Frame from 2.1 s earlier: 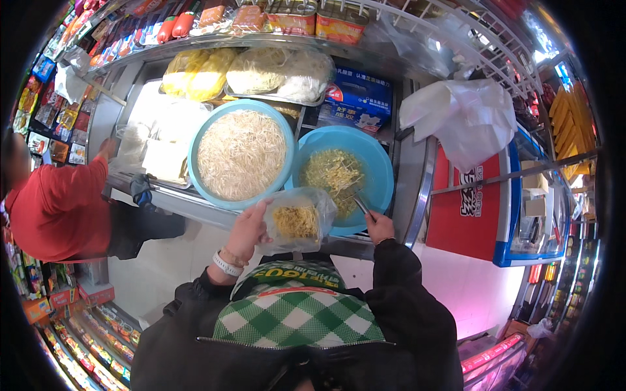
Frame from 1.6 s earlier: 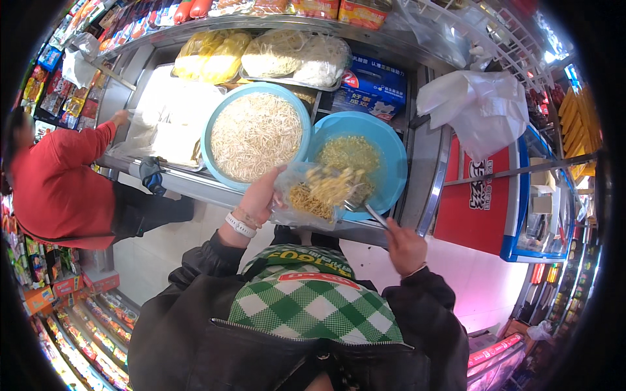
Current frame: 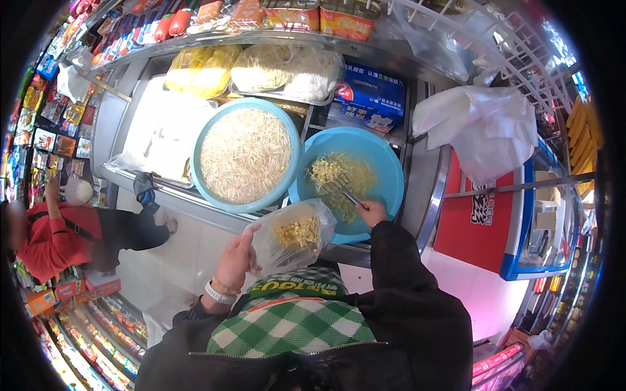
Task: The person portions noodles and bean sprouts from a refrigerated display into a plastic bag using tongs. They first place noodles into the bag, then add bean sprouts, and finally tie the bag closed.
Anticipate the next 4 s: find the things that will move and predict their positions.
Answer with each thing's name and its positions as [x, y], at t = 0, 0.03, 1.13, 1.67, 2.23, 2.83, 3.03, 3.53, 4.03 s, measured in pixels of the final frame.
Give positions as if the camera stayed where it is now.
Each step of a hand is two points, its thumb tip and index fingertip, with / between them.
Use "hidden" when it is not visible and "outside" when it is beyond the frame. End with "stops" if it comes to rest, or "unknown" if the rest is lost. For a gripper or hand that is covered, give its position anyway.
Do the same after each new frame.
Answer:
metal slotted tongs: [346, 195] [346, 194] [343, 237] [379, 193] [347, 189] [369, 216] [345, 241] [376, 220] [347, 205]
left hand: [250, 230]/[261, 229] [250, 229]/[261, 228] [257, 207]/[268, 206] [245, 235]/[258, 232] [243, 238]/[254, 235] [250, 211]/[262, 210] [251, 206]/[263, 205] [249, 224]/[259, 223] [246, 233]/[257, 231]
right hand: [357, 206]/[360, 204] [359, 206]/[361, 204] [375, 275]/[379, 263] [394, 200]/[395, 200] [360, 202]/[363, 200] [387, 241]/[391, 232] [368, 266]/[372, 254] [390, 249]/[395, 244] [356, 217]/[361, 216]

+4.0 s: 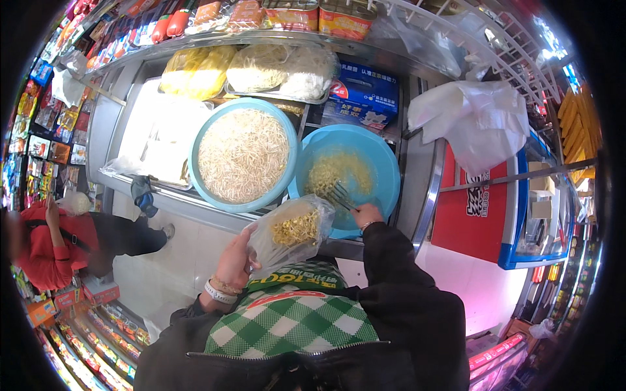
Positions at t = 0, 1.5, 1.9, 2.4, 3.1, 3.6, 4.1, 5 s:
clear plastic bag of bean sprouts: [292, 233] [289, 233] [294, 230] [307, 227] [278, 210] [303, 169] [303, 173] [304, 157]
metal slotted tongs: [344, 200] [355, 212] [358, 221] [358, 221] [358, 221] [358, 221] [358, 221] hidden
left hand: [247, 230]/[258, 228] [253, 220]/[265, 217] [248, 225]/[257, 223] [296, 223]/[302, 212] [275, 196]/[272, 171] [235, 181]/[284, 169] [247, 191]/[267, 172] [256, 158]/[267, 148]
right hand: [354, 211]/[358, 211] [366, 221]/[374, 219] [355, 200]/[349, 205] [324, 233]/[323, 214] [327, 187]/[318, 179] [381, 128]/[378, 120] [380, 150]/[379, 147] [371, 157]/[372, 154]

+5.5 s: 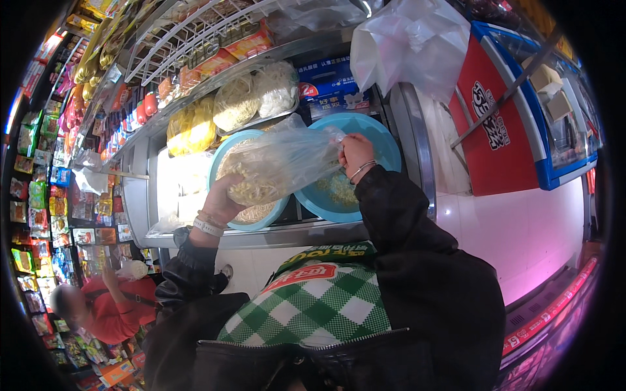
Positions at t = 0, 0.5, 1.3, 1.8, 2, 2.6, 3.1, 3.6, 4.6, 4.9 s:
clear plastic bag of bean sprouts: [280, 164] [279, 163] [274, 166] [273, 166] [274, 166] [276, 169] [270, 200] [186, 296] [154, 295] [148, 299]
left hand: [238, 177]/[250, 167] [238, 179]/[246, 166] [238, 184]/[240, 160] [238, 185]/[239, 158] [240, 185]/[240, 158] [248, 187]/[244, 161] [277, 218]/[279, 200] [189, 307]/[193, 297] [147, 295]/[149, 293] [132, 287]/[135, 286]
right hand: [340, 136]/[343, 136] [341, 138]/[341, 138] [337, 137]/[339, 138] [337, 140]/[338, 141] [336, 140]/[338, 142] [339, 142]/[341, 141] [236, 189]/[227, 180] [193, 301]/[183, 287] [146, 294]/[143, 290] [152, 297]/[147, 291]

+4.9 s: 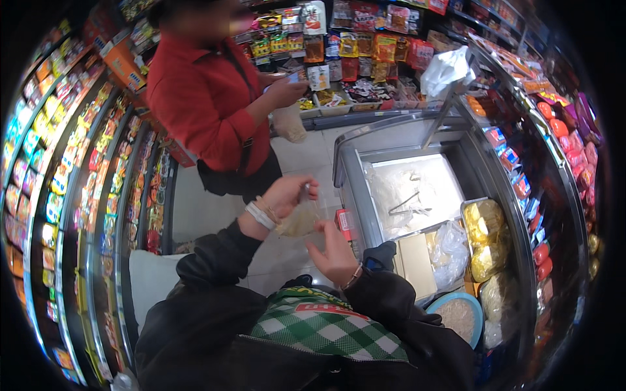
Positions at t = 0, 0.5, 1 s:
clear plastic bag of bean sprouts: [298, 218] [284, 181] [277, 166]
left hand: [311, 177]/[315, 185] [279, 152]/[274, 159] [264, 139]/[266, 147]
right hand: [314, 242]/[321, 228] [365, 285]/[371, 284] [366, 267]/[379, 260]

